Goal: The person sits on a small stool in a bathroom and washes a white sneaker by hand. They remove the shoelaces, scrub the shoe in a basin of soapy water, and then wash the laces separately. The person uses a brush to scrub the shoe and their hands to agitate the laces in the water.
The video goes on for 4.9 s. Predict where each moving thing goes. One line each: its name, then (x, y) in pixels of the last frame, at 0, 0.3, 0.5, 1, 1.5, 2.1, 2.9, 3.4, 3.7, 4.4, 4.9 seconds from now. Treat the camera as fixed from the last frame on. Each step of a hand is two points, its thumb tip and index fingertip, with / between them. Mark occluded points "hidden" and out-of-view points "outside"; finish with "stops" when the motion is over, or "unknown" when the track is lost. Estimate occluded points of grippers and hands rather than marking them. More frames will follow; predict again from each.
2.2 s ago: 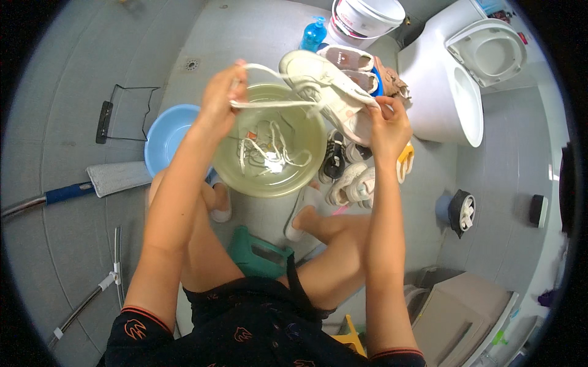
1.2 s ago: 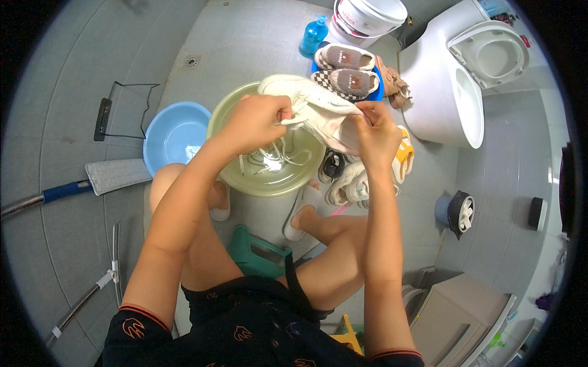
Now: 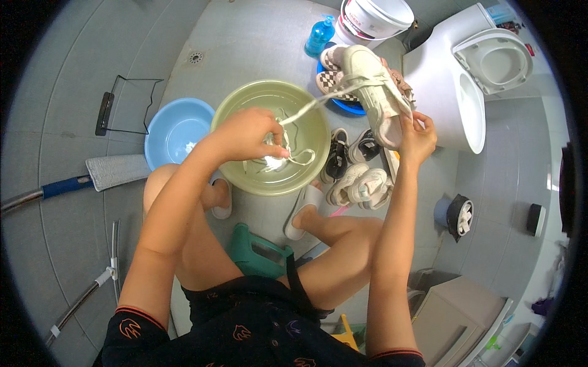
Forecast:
white sneaker: (375, 94) (331, 100) (326, 108) (324, 119) (321, 115) (328, 109) (327, 94) (329, 115) (327, 118) (325, 113) (324, 100)
white shoelace: (317, 103) (311, 98) (302, 116) (302, 122) (295, 126) (296, 101) (300, 94) (308, 127) (300, 126) (298, 124) (286, 95)
left hand: (283, 147)/(276, 143) (307, 98)/(304, 91) (308, 104)/(305, 95) (292, 117)/(290, 113) (291, 104)/(285, 100) (302, 103)/(305, 86) (276, 64)/(271, 69) (309, 115)/(305, 99) (302, 110)/(297, 105) (305, 107)/(301, 91) (252, 58)/(247, 57)
right hand: (407, 115)/(412, 116) (375, 111)/(379, 104) (366, 117)/(369, 109) (358, 120)/(353, 114) (353, 118)/(356, 110) (369, 116)/(373, 110) (377, 113)/(381, 105) (365, 116)/(367, 111) (360, 117)/(364, 110) (362, 116)/(367, 109) (372, 116)/(377, 109)

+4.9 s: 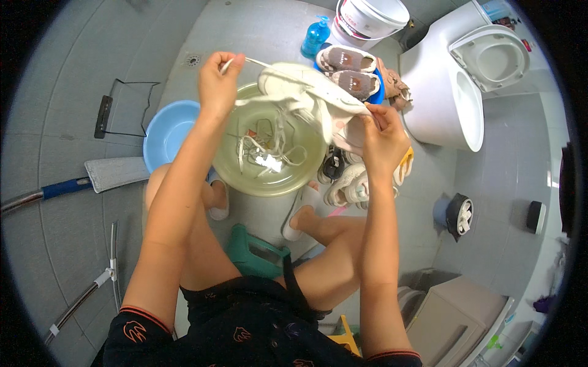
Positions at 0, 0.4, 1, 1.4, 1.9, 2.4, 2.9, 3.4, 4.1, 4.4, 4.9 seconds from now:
white sneaker: (317, 101) (320, 118) (318, 107) (352, 103) (328, 99) (327, 102) (329, 107) (290, 162) (323, 113) (317, 116) (320, 121)
white shoelace: (280, 97) (300, 130) (258, 110) (260, 83) (298, 99) (297, 102) (278, 91) (299, 119) (305, 106) (296, 110) (298, 116)
left hand: (246, 61)/(241, 60) (302, 115)/(292, 100) (236, 61)/(239, 67) (194, 44)/(194, 41) (296, 121)/(280, 102) (294, 111)/(285, 99) (276, 93)/(270, 87) (305, 92)/(307, 70) (301, 122)/(306, 112) (289, 117)/(291, 111) (288, 123)/(290, 122)
right hand: (366, 116)/(371, 109) (359, 118)/(362, 112) (370, 112)/(373, 105) (391, 118)/(396, 114) (375, 114)/(380, 113) (372, 115)/(376, 114) (372, 115)/(378, 113) (328, 144)/(333, 137) (362, 118)/(368, 116) (356, 121)/(363, 118) (355, 121)/(362, 119)

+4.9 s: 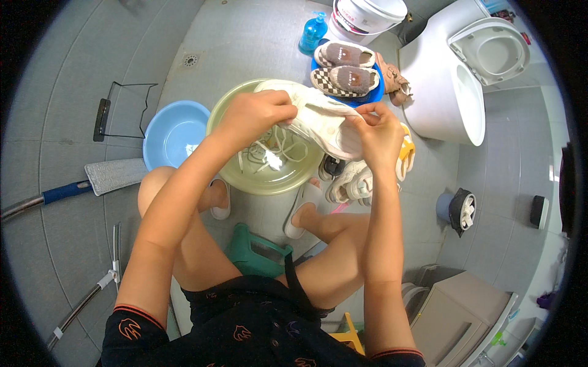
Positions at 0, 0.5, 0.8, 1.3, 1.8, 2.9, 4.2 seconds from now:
white sneaker: (317, 117) (318, 116) (317, 113) (319, 113) (322, 119) (313, 115) (338, 98)
white shoelace: (294, 112) (293, 113) (292, 110) (295, 110) (295, 114) (290, 118) (288, 84)
left hand: (284, 120)/(286, 119) (290, 117)/(289, 113) (290, 112)/(289, 105) (293, 120)/(291, 114) (299, 114)/(292, 115) (284, 123)/(280, 121) (256, 76)/(253, 77)
right hand: (353, 116)/(360, 114) (356, 115)/(363, 113) (358, 114)/(365, 111) (358, 115)/(365, 113) (358, 113)/(364, 111) (350, 112)/(355, 109) (377, 111)/(385, 112)

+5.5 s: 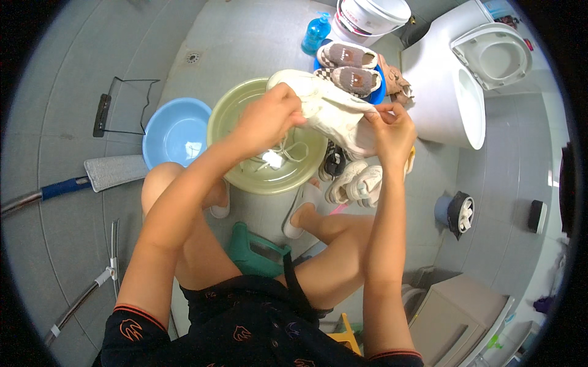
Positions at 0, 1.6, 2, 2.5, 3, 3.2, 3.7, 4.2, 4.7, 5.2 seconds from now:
white sneaker: (329, 110) (321, 106) (319, 106) (324, 106) (315, 117) (316, 111) (348, 106) (357, 130) (337, 121) (328, 128)
white shoelace: (307, 106) (288, 131) (285, 133) (287, 129) (282, 142) (281, 133) (233, 76) (223, 102) (271, 122) (292, 155)
left hand: (302, 116)/(292, 113) (296, 100)/(283, 97) (296, 97)/(284, 98) (290, 84)/(285, 91) (297, 104)/(282, 115) (291, 86)/(285, 98) (166, 52)/(158, 71) (123, 90)/(122, 96) (220, 62)/(206, 46) (312, 123)/(298, 111)
right hand: (371, 112)/(377, 111) (363, 109)/(367, 105) (362, 110)/(366, 105) (363, 108)/(365, 97) (356, 113)/(353, 101) (359, 111)/(356, 100) (389, 119)/(390, 113) (399, 140)/(399, 136) (395, 138)/(394, 125) (378, 131)/(374, 119)

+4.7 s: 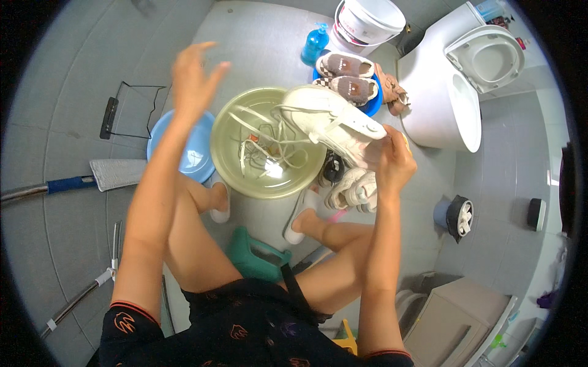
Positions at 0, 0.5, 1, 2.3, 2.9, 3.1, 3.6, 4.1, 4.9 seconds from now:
white sneaker: (333, 125) (325, 131) (315, 133) (334, 104) (384, 109) (381, 104) (349, 97) (380, 150) (342, 132)
white shoelace: (271, 127) (291, 154) (271, 134) (310, 123) (261, 92) (269, 112) (233, 151) stops
left hand: (224, 69)/(211, 54) (309, 125)/(296, 114) (280, 70)/(283, 86) (317, 110)/(313, 119) (254, 79)/(258, 93) (261, 106)/(253, 97) (283, 110)/(277, 92) (272, 112)/(264, 90) (282, 137)/(276, 114)
right hand: (389, 139)/(387, 126) (372, 132)/(367, 121) (365, 133)/(364, 122) (381, 121)/(382, 117) (401, 129)/(406, 131) (398, 127)/(402, 129) (380, 118)/(384, 118) (394, 162)/(397, 165) (357, 145)/(361, 147)

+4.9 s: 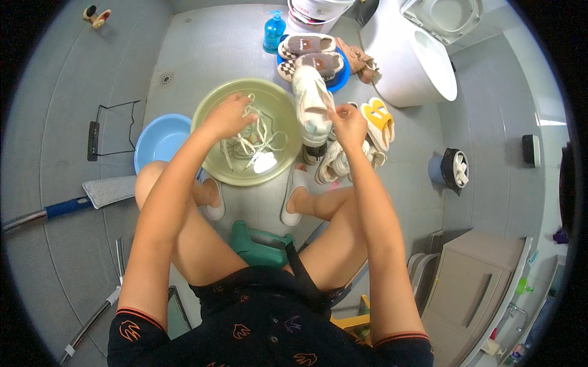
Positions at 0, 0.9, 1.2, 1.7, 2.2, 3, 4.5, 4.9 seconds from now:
white sneaker: (313, 103) (259, 96) (254, 99) (259, 124) (279, 111) (263, 115) (250, 98) (259, 95)
white sneaker: (342, 163) (342, 163) (342, 163) (342, 163) (342, 163) (342, 163) (353, 153) (351, 148)
left hand: (256, 118)/(247, 99) (251, 132)/(227, 96) (242, 134)/(225, 103) (240, 137)/(235, 118) (250, 134)/(264, 137) (236, 112)/(258, 108) (238, 81)/(250, 86) (243, 76)/(255, 80)
right hand: (331, 112)/(335, 113) (289, 140)/(290, 131) (276, 143)/(288, 123) (256, 152)/(293, 117) (270, 148)/(314, 115) (251, 149)/(294, 117) (341, 172)/(353, 162) (339, 163)/(349, 159)

